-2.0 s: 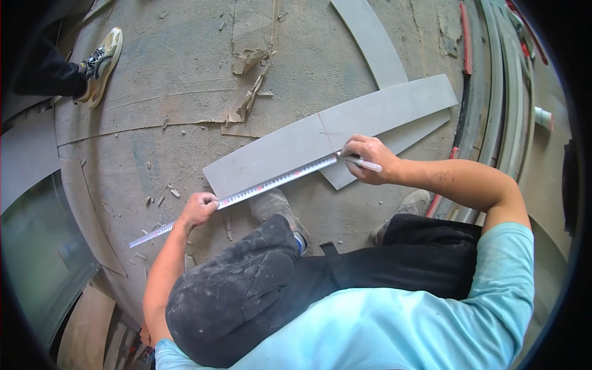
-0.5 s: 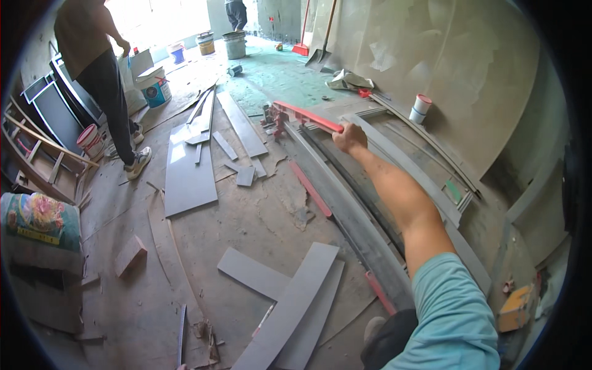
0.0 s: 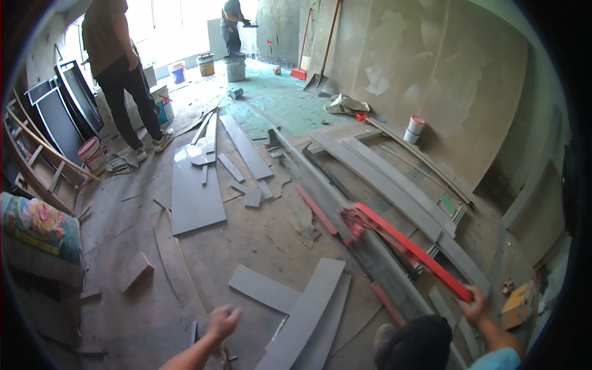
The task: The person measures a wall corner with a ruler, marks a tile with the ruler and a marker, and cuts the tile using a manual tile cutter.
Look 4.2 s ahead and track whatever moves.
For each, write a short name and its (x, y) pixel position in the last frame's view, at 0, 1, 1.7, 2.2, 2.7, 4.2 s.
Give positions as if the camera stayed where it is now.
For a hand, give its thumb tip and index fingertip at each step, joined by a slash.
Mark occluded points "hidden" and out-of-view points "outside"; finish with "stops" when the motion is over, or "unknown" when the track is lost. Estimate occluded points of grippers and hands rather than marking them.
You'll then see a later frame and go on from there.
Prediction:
long grey tile with marked line: (304, 313) (304, 313) (304, 313) (304, 313) (291, 322) (305, 345)
red tile cutter handle: (407, 245) (439, 312) (447, 316) (441, 310) (444, 309) (431, 308)
left hand: (243, 312)/(238, 316) (406, 320)/(402, 311) (422, 326)/(422, 318) (379, 340)/(378, 324) (261, 340)/(253, 346) (251, 365)/outside
right hand: (463, 302)/(468, 289) (461, 343)/(465, 328) (470, 344)/(476, 338) (465, 341)/(470, 325) (468, 340)/(469, 325) (429, 319)/(431, 301)

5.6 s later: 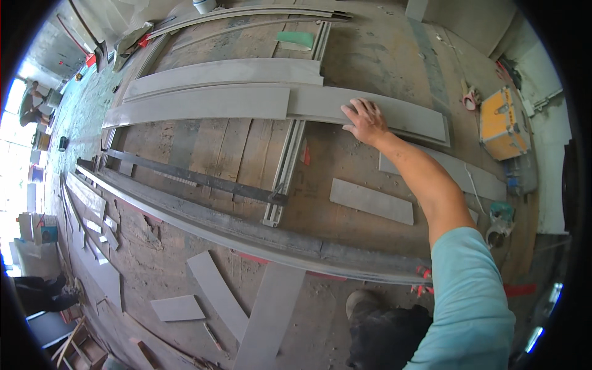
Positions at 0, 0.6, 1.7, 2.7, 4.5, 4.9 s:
long grey tile with marked line: (271, 314) (287, 320) (308, 275) (314, 263) (282, 295) (273, 301)
red tile cutter handle: (427, 283) (427, 283) (427, 283) (427, 283) (417, 267) (374, 268)
stack of long grey tiles: (268, 102) (264, 87) (224, 230) stops
left hand: outside outside (296, 266)/(298, 272) (307, 298)/(298, 301) (303, 291)/(296, 293) (305, 291)/(301, 290)
right hand: (349, 127)/(346, 106) (352, 102)/(354, 84) (353, 183)/(360, 180) (348, 168)/(348, 168) (458, 288)/(467, 274) (431, 292)/(438, 275)

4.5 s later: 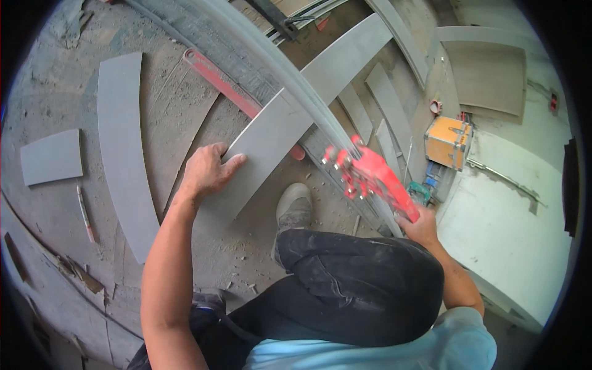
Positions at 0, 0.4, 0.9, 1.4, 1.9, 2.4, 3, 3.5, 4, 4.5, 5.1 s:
long grey tile with marked line: (282, 120) (283, 127) (278, 127) (275, 130) (276, 129) (275, 129) (274, 128) (283, 118) stops
red tile cutter handle: (381, 178) (376, 146) (342, 95) (337, 90) (339, 83) (345, 83) (352, 86) (382, 130) (385, 140) (383, 140) (389, 140)
left hand: (242, 159)/(224, 161) (246, 158)/(233, 159) (247, 159)/(234, 159) (250, 157)/(237, 156) (252, 159)/(240, 160) (251, 162)/(240, 164) (250, 162)/(239, 164) (250, 160)/(237, 164) (247, 159)/(236, 162) (251, 161)/(238, 164) (251, 160)/(241, 163)
right hand: (400, 221)/(407, 212) (403, 202)/(408, 190) (398, 176)/(400, 166) (397, 164)/(401, 158) (400, 169)/(403, 153) (404, 171)/(405, 152) (404, 172)/(404, 149) (413, 209)/(420, 196) (412, 212)/(417, 197) (407, 213)/(413, 195) (409, 216)/(415, 203)

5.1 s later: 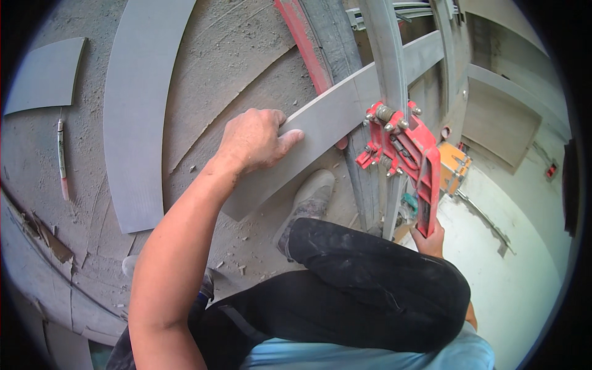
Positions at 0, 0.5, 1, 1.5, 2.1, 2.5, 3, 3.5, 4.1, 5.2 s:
long grey tile with marked line: (342, 104) (342, 102) (342, 104) (342, 104) (335, 110) (330, 113) (334, 110) stops
red tile cutter handle: (426, 157) (426, 157) (426, 158) (425, 138) (424, 93) (429, 90) (423, 120) (421, 115) (419, 94) (427, 107)
right hand: (415, 229)/(422, 218) (414, 229)/(422, 220) (413, 232)/(420, 223) (408, 221)/(416, 209) (428, 206)/(436, 187) (435, 210)/(443, 194) (423, 223)/(429, 209) (416, 219)/(424, 207) (408, 205)/(417, 191) (422, 215)/(430, 200)

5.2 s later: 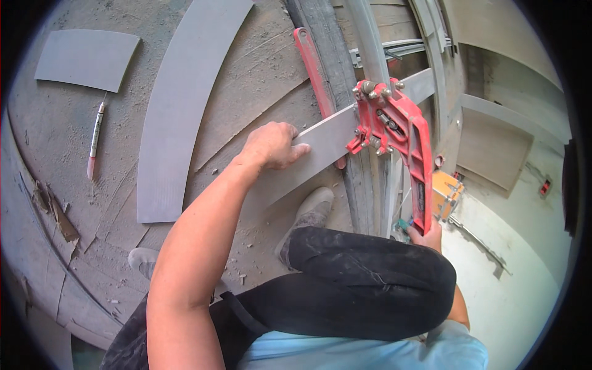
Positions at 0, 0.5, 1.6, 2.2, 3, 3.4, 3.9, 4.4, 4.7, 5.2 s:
red tile cutter handle: (416, 134) (415, 138) (411, 147) (410, 174) (410, 177) (410, 173) (409, 172) (412, 169) (413, 119) (448, 161)
right hand: (412, 230)/(419, 217) (410, 232)/(417, 219) (403, 229)/(410, 221) (407, 244)/(414, 238) (405, 245)/(412, 239) (405, 246)/(411, 240) (401, 245)/(408, 237) (402, 240)/(410, 233) (400, 218)/(409, 207) (454, 242)/(459, 213)

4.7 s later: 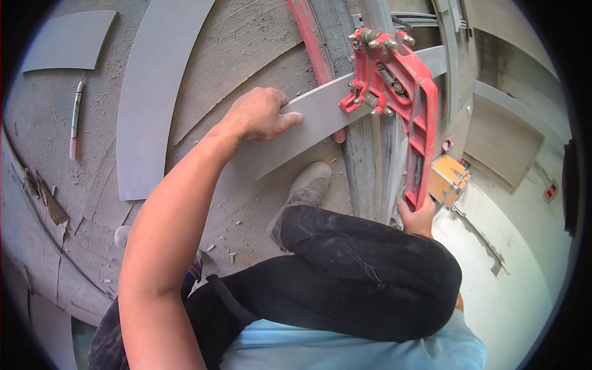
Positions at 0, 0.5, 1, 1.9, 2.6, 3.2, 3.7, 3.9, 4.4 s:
long grey tile with marked line: (329, 105) (326, 103) (325, 104) (319, 101) (326, 96) (324, 81) (312, 95) (308, 92) (290, 120)
red tile cutter handle: (421, 92) (462, 142) (486, 198) (416, 155) (462, 161) (476, 165) stops
left hand: (296, 118)/(279, 113) (288, 116)/(271, 110) (289, 115)/(269, 112) (282, 111)/(265, 104) (277, 111)/(254, 103) (265, 110)/(242, 105) (278, 111)/(250, 106) (277, 107)/(253, 100) (285, 120)/(255, 115)
right hand: (402, 201)/(412, 190) (459, 236)/(468, 203) (455, 252)/(474, 218) (415, 237)/(425, 231) (436, 234)/(447, 219) (438, 71)/(428, 83) (420, 47)/(411, 51) (465, 59)/(462, 67) (480, 95)/(470, 109)

